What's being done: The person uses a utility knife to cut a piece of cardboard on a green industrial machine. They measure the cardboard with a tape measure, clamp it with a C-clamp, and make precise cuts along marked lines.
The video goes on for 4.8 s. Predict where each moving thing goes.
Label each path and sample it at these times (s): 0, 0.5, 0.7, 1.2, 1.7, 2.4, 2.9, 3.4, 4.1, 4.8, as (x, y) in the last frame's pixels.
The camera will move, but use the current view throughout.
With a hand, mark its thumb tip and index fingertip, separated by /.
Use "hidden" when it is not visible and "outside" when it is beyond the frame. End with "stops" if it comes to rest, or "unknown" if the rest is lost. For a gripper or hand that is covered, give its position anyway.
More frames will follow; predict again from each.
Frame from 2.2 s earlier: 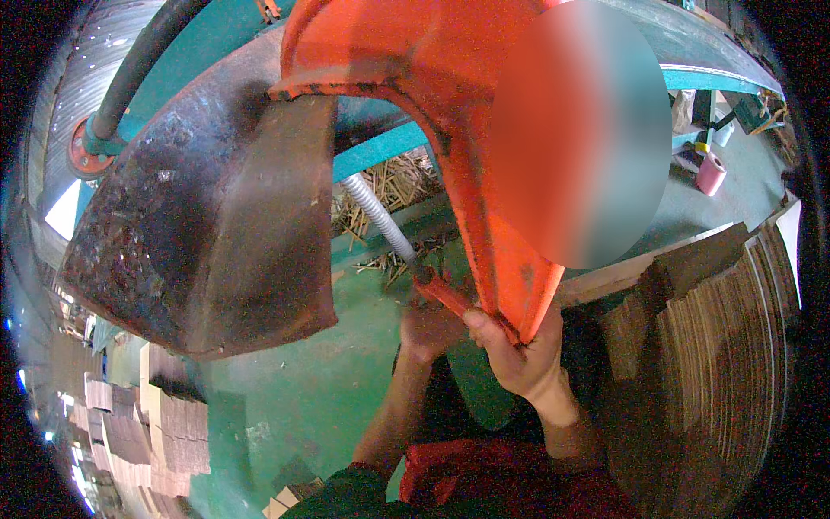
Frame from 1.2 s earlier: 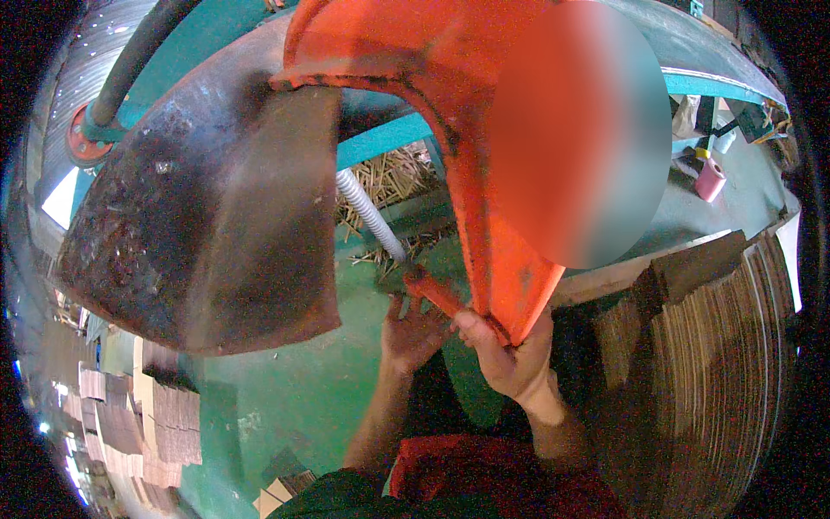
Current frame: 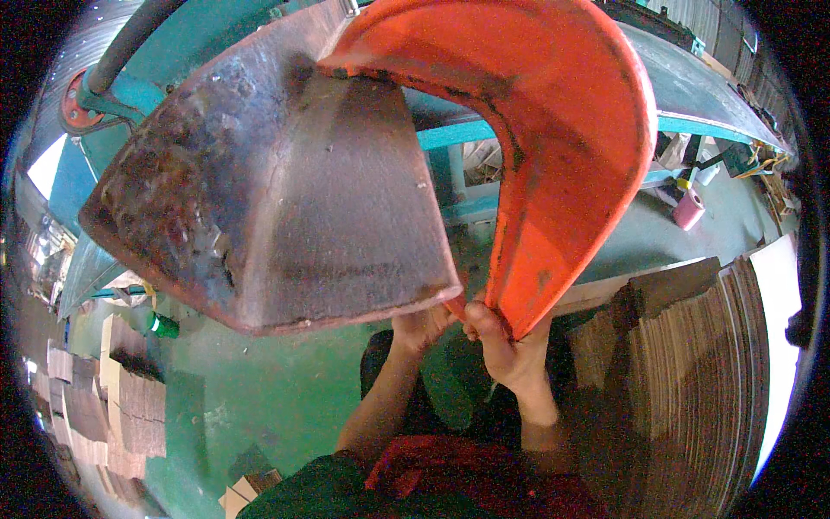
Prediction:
orange C-clamp: (571, 162) (599, 168) (616, 166) (625, 166) (651, 144) (672, 157) (568, 288) (542, 302) (648, 171) (648, 163)
left hand: (400, 276)/(439, 266) (400, 253)/(414, 245) (389, 267)/(397, 257) (410, 337)/(423, 318) (439, 266)/(461, 264) (418, 300)/(422, 281) (417, 260)/(443, 250) (375, 222)/(379, 206) (431, 210)/(412, 185) (439, 199)/(439, 186)
right hand: (467, 308)/(470, 296) (472, 306)/(479, 307) (470, 303)/(477, 306) (488, 293)/(489, 296) (500, 300)/(506, 277) (501, 287)/(498, 285) (505, 296)/(500, 292) (491, 304)/(494, 306) (473, 309)/(473, 320) (460, 310)/(468, 313)

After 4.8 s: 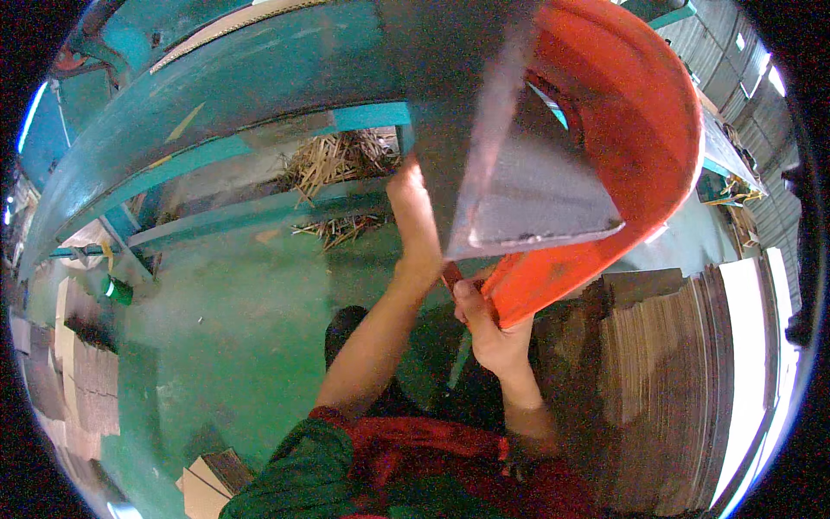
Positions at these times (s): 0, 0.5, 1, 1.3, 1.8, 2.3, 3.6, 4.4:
orange C-clamp: (642, 175) (637, 167) (635, 167) (636, 170) (647, 165) (620, 152) (602, 169) (601, 155)
left hand: (438, 175)/(437, 164) (449, 184)/(438, 161) (435, 186)/(427, 166) (425, 165)/(432, 168) (426, 165)/(421, 151) (427, 152)/(428, 132) (410, 138)/(416, 139) (427, 156)/(411, 142)

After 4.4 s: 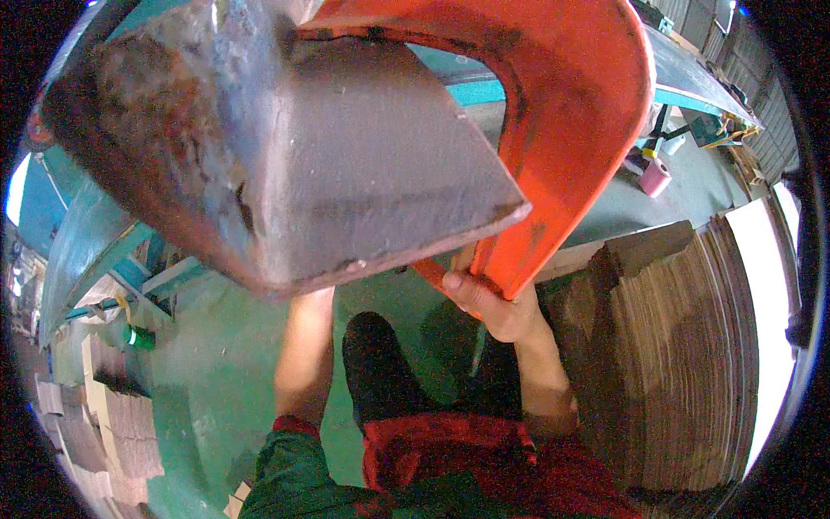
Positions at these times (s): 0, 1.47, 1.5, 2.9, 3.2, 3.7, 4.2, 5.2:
left hand: (386, 157)/(369, 147) (361, 137)/(365, 135) (365, 135)/(367, 133) (407, 293)/(417, 240) (427, 298)/(426, 267) (439, 257)/(421, 243) (408, 236)/(438, 239) (394, 265)/(387, 243)
right hand: (439, 285)/(453, 270) (448, 283)/(469, 286) (448, 283)/(469, 286) (450, 278)/(471, 282) (453, 281)/(468, 281) (451, 283)/(462, 276) (444, 294)/(451, 277) (466, 273)/(463, 269)

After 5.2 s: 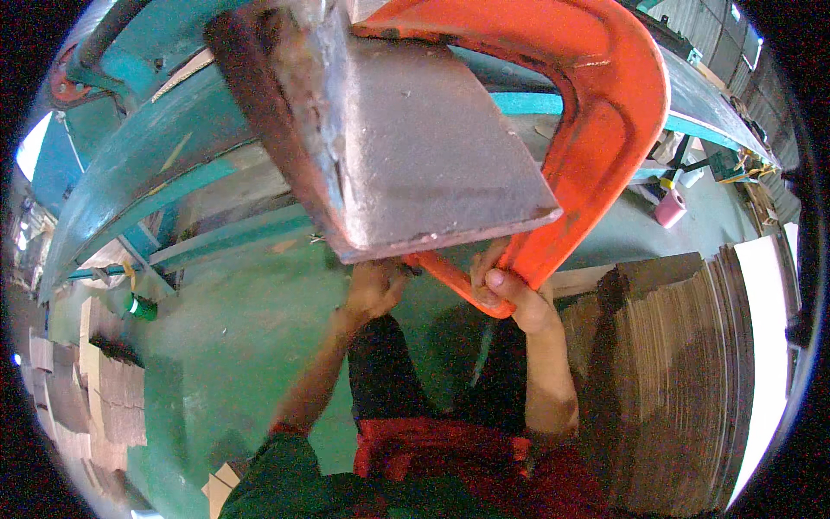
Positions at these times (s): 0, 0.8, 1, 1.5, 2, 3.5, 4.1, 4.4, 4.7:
orange C-clamp: (607, 136) (607, 142) (610, 138) (615, 147) (646, 131) (649, 119) (665, 122) (667, 113) (648, 109)
left hand: (411, 263)/(405, 242) (404, 270)/(418, 267) (422, 270)/(432, 263) (419, 281)/(426, 272) (441, 293)/(449, 283) (452, 268)/(472, 266) (442, 228)/(457, 225) (440, 222)/(449, 220) (444, 223)/(453, 229)
right hand: (484, 277)/(480, 273) (486, 279)/(479, 273) (493, 276)/(480, 271) (490, 274)/(479, 269) (505, 275)/(493, 276) (516, 262)/(500, 270) (527, 256)/(512, 263) (521, 260)/(501, 270) (519, 260)/(500, 267)

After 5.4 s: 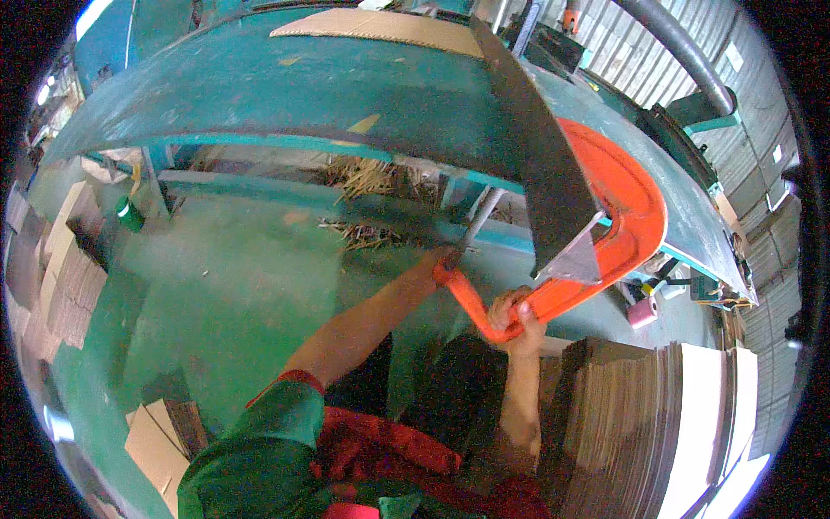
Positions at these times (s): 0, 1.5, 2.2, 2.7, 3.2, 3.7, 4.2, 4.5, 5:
orange C-clamp: (632, 240) (584, 245) stops
teal and black tape measure: hidden (753, 256) (753, 256) (753, 256) (753, 256) hidden hidden hidden (190, 18)
left hand: (456, 246)/(463, 251) (291, 402)/(305, 401) (793, 330)/(781, 333) (726, 273)/(727, 264) (729, 260)/(726, 258) unknown
right hand: (521, 305)/(506, 306) outside (686, 458)/(701, 455) (643, 467)/(673, 455) (637, 467)/(666, 457) (660, 455)/(679, 448) (210, 99)/(61, 204) unknown

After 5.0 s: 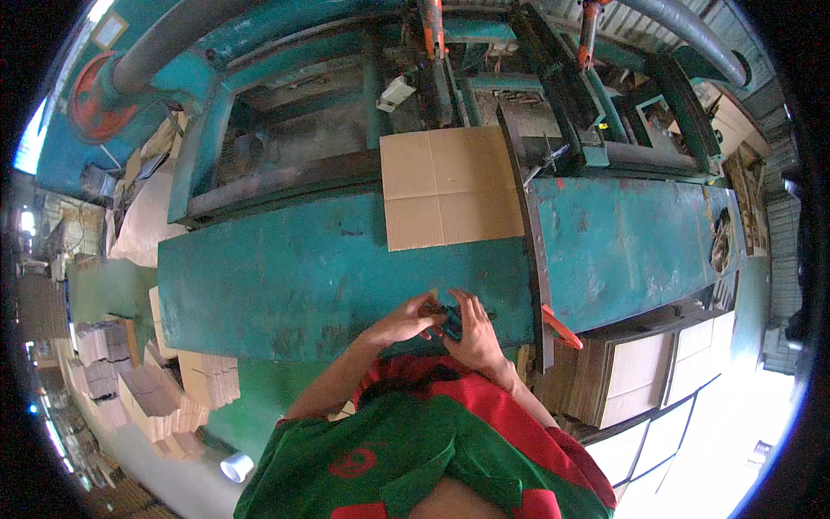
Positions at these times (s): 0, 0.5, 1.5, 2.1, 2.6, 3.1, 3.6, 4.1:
teal and black tape measure: (451, 320) (472, 311) (464, 243) (465, 238) (463, 242) (466, 262) (474, 282) (471, 284)
left hand: (445, 314)/(443, 313) (452, 210)/(448, 209) (445, 189)/(451, 174) stops
right hand: (441, 333)/(454, 291) (457, 321)/(477, 298) (452, 244)/(473, 239) (453, 237)/(474, 237) (448, 240)/(473, 241) (452, 267)/(477, 261) (459, 286)/(477, 282) (458, 292)/(475, 285)

